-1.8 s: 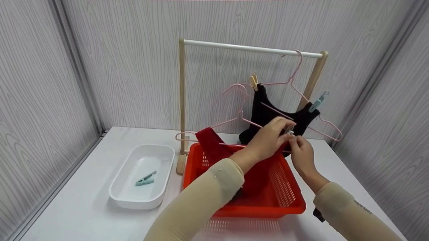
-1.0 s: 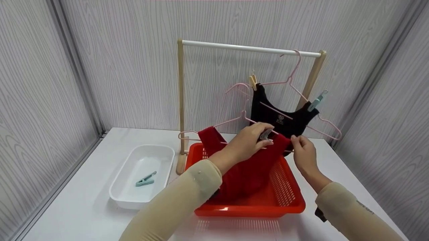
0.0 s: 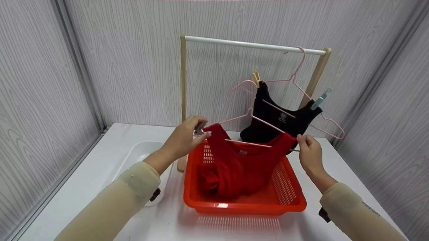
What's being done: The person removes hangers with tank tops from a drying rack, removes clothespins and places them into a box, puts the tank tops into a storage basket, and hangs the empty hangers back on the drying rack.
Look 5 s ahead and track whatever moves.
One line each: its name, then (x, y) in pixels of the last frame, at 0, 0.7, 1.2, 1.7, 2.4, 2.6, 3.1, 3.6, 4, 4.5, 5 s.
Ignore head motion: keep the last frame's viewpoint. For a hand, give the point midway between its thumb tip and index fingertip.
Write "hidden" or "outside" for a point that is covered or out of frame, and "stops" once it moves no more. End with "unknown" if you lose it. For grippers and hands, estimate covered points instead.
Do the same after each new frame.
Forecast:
gray clothespin: (200, 130) (160, 141) (150, 157) (146, 166) (144, 169) (136, 175) stops
left hand: (208, 126) (164, 136) (146, 152) (137, 165) (137, 167) (139, 165) (146, 156) (158, 144) (170, 132) (186, 124) (208, 124)

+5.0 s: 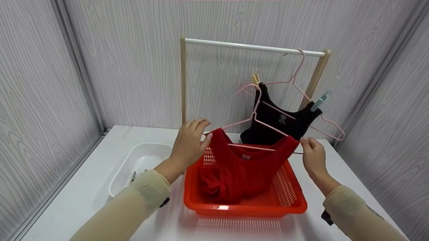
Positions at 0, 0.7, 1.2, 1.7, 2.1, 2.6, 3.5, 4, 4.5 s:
red tank top: (241, 173) (241, 174) (240, 174) (237, 169) (235, 167) (233, 166) (238, 171) (241, 173) (243, 173)
left hand: (208, 126) (215, 132) (212, 129) (202, 123) (193, 124) (185, 130) (192, 144) (205, 156) (211, 165)

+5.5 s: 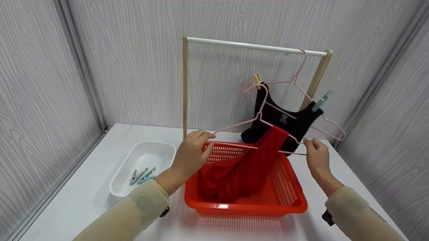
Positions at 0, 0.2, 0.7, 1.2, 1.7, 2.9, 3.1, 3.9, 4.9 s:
pink wire hanger: (259, 118) (258, 119) (257, 120) (255, 120) (253, 119) (251, 121) (249, 119) (243, 120) (234, 116)
left hand: (212, 137) (210, 130) (212, 132) (209, 131) (208, 131) (207, 134) (205, 134) (200, 134) (191, 131)
right hand: (305, 142) (304, 142) (303, 142) (301, 141) (296, 134) (274, 128) (278, 125) (290, 123) (296, 126)

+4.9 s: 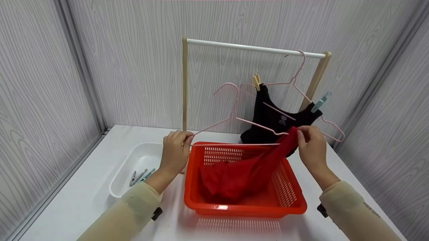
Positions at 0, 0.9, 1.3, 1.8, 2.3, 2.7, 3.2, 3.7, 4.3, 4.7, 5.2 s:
red tank top: (245, 175) (246, 177) (247, 178) (246, 179) (242, 181) (240, 182) stops
right hand: (295, 127) (296, 132) (296, 134) (288, 137) (274, 147) (264, 155) (255, 171) (252, 185) (252, 183) (257, 175) (267, 157)

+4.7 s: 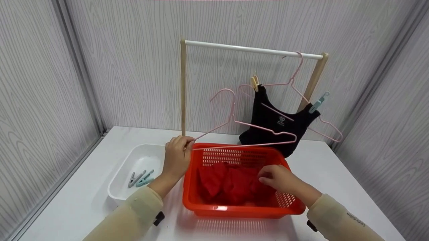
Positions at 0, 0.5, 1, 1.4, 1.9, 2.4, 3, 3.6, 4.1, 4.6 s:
pink wire hanger: (233, 121) (233, 122) (234, 123) (235, 124) (239, 126) (243, 125) (249, 119) (250, 118) (254, 99) (249, 77)
left hand: (192, 138) (193, 138) (193, 139) (195, 140) (198, 140) (201, 138) (198, 140) (194, 159) stops
right hand: (255, 176) (266, 158) (280, 138) (280, 135) (278, 140) (282, 138) (287, 136) (288, 136) (290, 123) (284, 104)

